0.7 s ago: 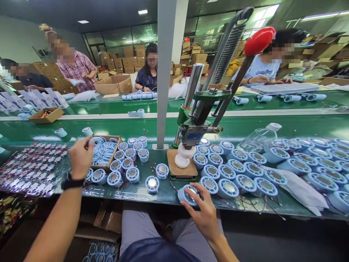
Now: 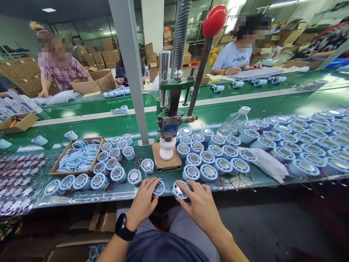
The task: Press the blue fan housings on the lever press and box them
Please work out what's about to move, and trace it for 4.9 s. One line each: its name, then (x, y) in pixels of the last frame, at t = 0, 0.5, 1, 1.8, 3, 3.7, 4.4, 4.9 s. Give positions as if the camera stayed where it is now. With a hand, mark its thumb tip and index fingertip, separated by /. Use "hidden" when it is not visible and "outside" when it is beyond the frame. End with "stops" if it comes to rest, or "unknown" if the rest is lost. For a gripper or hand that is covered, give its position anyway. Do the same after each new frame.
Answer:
press lever with red knob: (208, 45) (208, 45) (208, 45) (208, 45) (234, 77) (205, 48) stops
blue fan housing: (181, 189) (167, 192) (167, 189) (163, 172) (167, 153) (144, 147) stops
blue fan housing: (147, 166) (147, 166) (147, 166) (147, 166) hidden (149, 167) (160, 181) (161, 185)
blue plastic ring cover: (158, 188) (167, 190) (167, 188) (163, 171) hidden (144, 145) stops
left hand: (156, 194)/(161, 179) (169, 198)/(155, 176) (170, 194)/(164, 182) (167, 176)/(162, 163) (173, 157)/(167, 139) (140, 153)/(141, 144) (87, 138)/(84, 139) (128, 168)/(129, 161)
right hand: (180, 193)/(176, 182) (168, 194)/(174, 181) (170, 191)/(177, 178) (222, 104)/(226, 62) (258, 41)/(217, 46) (146, 173)/(143, 162) (155, 189)/(153, 180) (159, 191)/(159, 177)

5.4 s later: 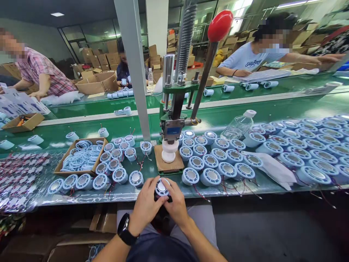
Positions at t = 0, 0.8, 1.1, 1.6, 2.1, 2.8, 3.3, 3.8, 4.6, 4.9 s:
press lever with red knob: (212, 49) (212, 49) (212, 49) (212, 49) (206, 61) (212, 175) (204, 67) (210, 52) stops
blue fan housing: (162, 188) (162, 189) (161, 190) (159, 156) (168, 156) (169, 153) (168, 154) (161, 157) (150, 161) (150, 161)
blue fan housing: (136, 178) (136, 178) (136, 178) (136, 178) (136, 178) (136, 178) (136, 178) (136, 178) (162, 188) (162, 184)
blue plastic ring cover: (162, 187) (162, 187) (161, 188) (159, 155) hidden hidden hidden hidden hidden hidden
left hand: (163, 197)/(162, 178) (163, 195)/(160, 179) (163, 196)/(160, 178) (164, 164)/(162, 152) (171, 157)/(169, 145) (173, 160)/(169, 141) (173, 160)/(160, 139) unknown
right hand: (163, 194)/(160, 179) (161, 193)/(175, 175) (164, 195)/(162, 179) (229, 25)/outside (211, 15)/(196, 31) (220, 203)/(210, 201) (207, 9)/(191, 38) (143, 172)/(135, 168) (162, 193)/(158, 186) (163, 191)/(160, 182)

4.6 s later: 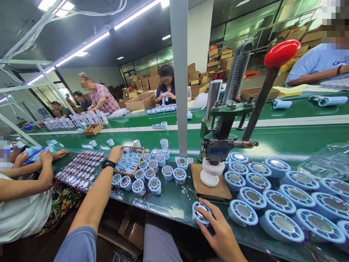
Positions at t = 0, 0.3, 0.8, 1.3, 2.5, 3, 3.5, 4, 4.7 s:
blue fan housing: (201, 213) (202, 208) (210, 212) (220, 237) (206, 216) (214, 217) (190, 209) (188, 208) (188, 207)
blue plastic ring cover: hidden (149, 169) (183, 208) (180, 206) (182, 200) (178, 202) (189, 207) (188, 207) (168, 200)
left hand: (127, 149)/(127, 149) (146, 165)/(149, 163) (178, 207)/(184, 197) (182, 214)/(185, 195) (184, 204)/(184, 188) (181, 208)/(176, 187) (191, 214)/(185, 187) (190, 212)/(182, 189) (172, 202)/(165, 188)
right hand: (201, 218)/(196, 209) (203, 216)/(200, 205) (208, 218)/(203, 197) (220, 248)/(218, 218) (208, 224)/(201, 210) (207, 219)/(205, 211) (192, 219)/(194, 197) (192, 217)/(189, 197) (187, 214)/(193, 193)

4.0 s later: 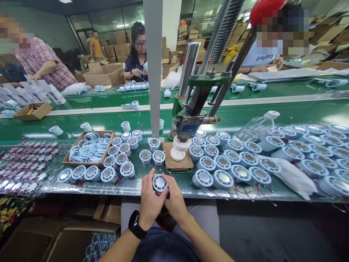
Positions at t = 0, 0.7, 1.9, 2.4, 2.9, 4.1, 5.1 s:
blue fan housing: (160, 184) (160, 183) (167, 186) (165, 183) stops
blue plastic ring cover: (160, 183) (142, 181) (149, 181) (149, 172) stops
left hand: (161, 187)/(154, 169) (145, 184)/(137, 171) (153, 186)/(152, 185) (162, 193)/(168, 174) (164, 190)/(168, 172) (166, 190)/(165, 169) (156, 187)/(163, 171)
right hand: (163, 190)/(160, 175) (159, 189)/(164, 171) (167, 191)/(168, 177) (169, 194)/(173, 183) (176, 199)/(172, 193) (175, 198)/(169, 202) (175, 196)/(170, 193)

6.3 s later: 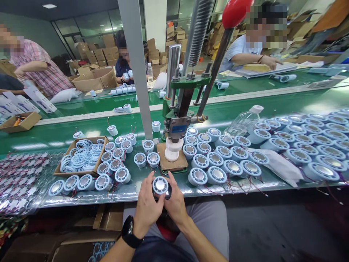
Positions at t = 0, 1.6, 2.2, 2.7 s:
press lever with red knob: (226, 38) (261, 138) (220, 46) (220, 46)
blue fan housing: (160, 187) (173, 150) (169, 173) (153, 173)
blue plastic ring cover: (160, 185) hidden (170, 170) (153, 170)
left hand: (160, 192)/(153, 172) (178, 157)/(166, 136) (173, 181)/(169, 162) (140, 169)/(147, 156)
right hand: (160, 190)/(167, 172) (255, 152)/(252, 145) (224, 94)/(228, 62) (156, 180)/(147, 169)

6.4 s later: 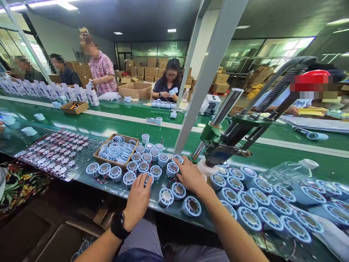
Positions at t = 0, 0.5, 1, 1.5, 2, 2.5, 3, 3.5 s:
blue fan housing: (178, 160) (175, 166) (176, 164) (181, 170) (197, 230) (186, 205) (162, 191) (161, 187)
blue fan housing: (172, 170) (172, 170) (168, 166) (154, 184) (162, 218) (167, 194) (149, 184) (151, 195)
left hand: (146, 192)/(153, 180) (143, 190)/(151, 179) (171, 174)/(173, 163) (155, 188)/(164, 173) (166, 211)/(170, 196) (169, 201)/(174, 185) (139, 191)/(143, 180) (149, 201)/(159, 192)
right hand: (183, 178)/(175, 163) (179, 173)/(167, 161) (181, 167)/(173, 157) (186, 180)/(180, 165) (197, 225)/(182, 206) (186, 207)/(177, 187) (164, 202)/(157, 185) (157, 200)/(160, 178)

